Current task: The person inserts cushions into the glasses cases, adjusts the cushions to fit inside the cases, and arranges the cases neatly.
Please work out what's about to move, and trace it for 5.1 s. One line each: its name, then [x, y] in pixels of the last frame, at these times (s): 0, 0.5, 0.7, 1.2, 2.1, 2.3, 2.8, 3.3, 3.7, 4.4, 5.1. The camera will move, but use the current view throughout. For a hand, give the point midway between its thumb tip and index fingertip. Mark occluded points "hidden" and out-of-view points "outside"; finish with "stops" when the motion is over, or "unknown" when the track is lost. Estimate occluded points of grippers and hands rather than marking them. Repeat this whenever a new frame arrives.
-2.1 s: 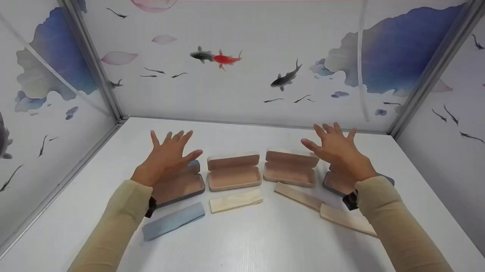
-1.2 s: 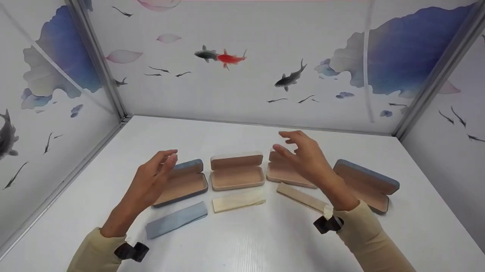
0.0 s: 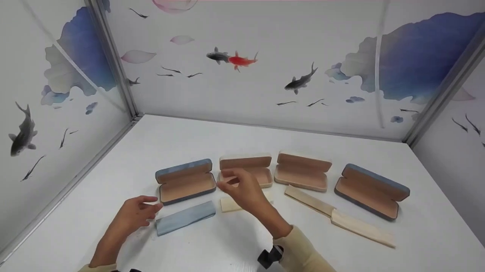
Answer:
light blue folded cloth: [186, 218] [186, 218] [186, 218] [185, 219] [184, 216] [183, 215] [186, 204] [184, 196] [185, 189] stops
left hand: [165, 202] [169, 212] [169, 215] [167, 218] [167, 216] [167, 214] [170, 205] [166, 198] [167, 193] stops
right hand: [223, 178] [213, 196] [211, 201] [211, 204] [210, 207] [210, 204] [211, 193] [212, 186] [214, 180] [214, 175] [213, 176]

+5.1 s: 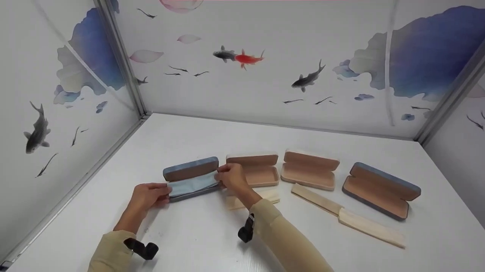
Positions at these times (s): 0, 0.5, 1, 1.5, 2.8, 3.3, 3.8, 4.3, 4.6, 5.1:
left hand: [174, 187] [174, 189] [175, 189] [169, 187] [176, 175] [173, 176] [174, 177] [176, 178] [175, 180] [173, 183]
right hand: [220, 174] [220, 175] [221, 174] [221, 173] [216, 164] [217, 161] [215, 162] [217, 162] [215, 166] [214, 168]

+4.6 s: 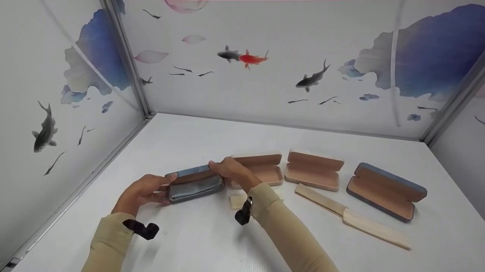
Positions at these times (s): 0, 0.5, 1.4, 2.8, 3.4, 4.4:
left hand: [179, 180] [177, 182] [178, 187] [179, 190] [174, 188] [208, 167]
right hand: [219, 165] [218, 168] [219, 174] [221, 180] [220, 174] [244, 171]

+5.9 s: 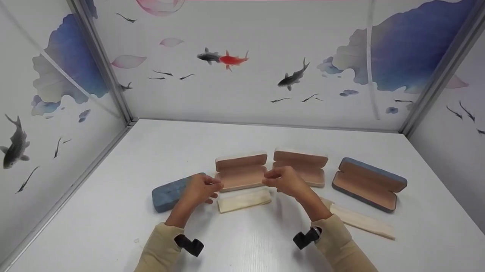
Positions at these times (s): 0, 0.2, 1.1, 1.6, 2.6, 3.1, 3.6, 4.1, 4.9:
pale yellow folded cloth: [244, 200] [244, 200] [243, 203] [243, 203] [243, 190] [242, 185] [240, 179] [240, 176] [242, 175]
left hand: [226, 185] [226, 190] [227, 199] [228, 205] [226, 193] [225, 185] [223, 179] [222, 174] [225, 174]
right hand: [268, 179] [268, 184] [267, 192] [268, 194] [269, 184] [268, 179] [265, 171] [265, 167] [267, 167]

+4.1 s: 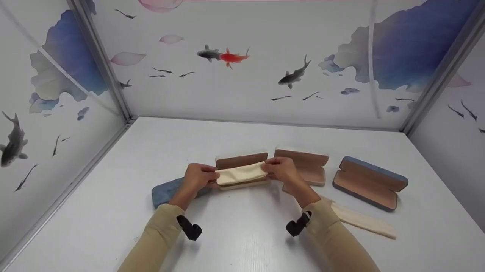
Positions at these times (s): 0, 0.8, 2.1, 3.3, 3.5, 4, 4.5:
left hand: [223, 172] [225, 172] [224, 173] [216, 158] [219, 156] [223, 156] [225, 158]
right hand: [266, 165] [267, 165] [265, 167] [274, 156] [272, 155] [269, 149] [265, 155]

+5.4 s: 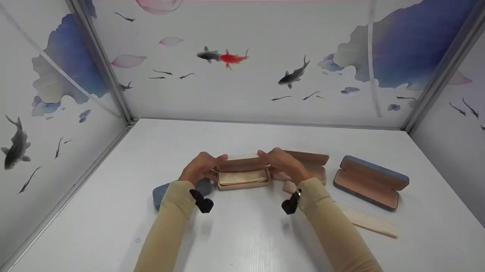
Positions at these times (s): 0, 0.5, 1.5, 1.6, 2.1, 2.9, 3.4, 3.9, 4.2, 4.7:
left hand: [230, 162] [228, 164] [226, 166] [226, 167] [227, 169] [227, 169] [226, 170] stops
right hand: [265, 156] [267, 156] [269, 163] [269, 164] [268, 166] [266, 163] [266, 164] [266, 166] stops

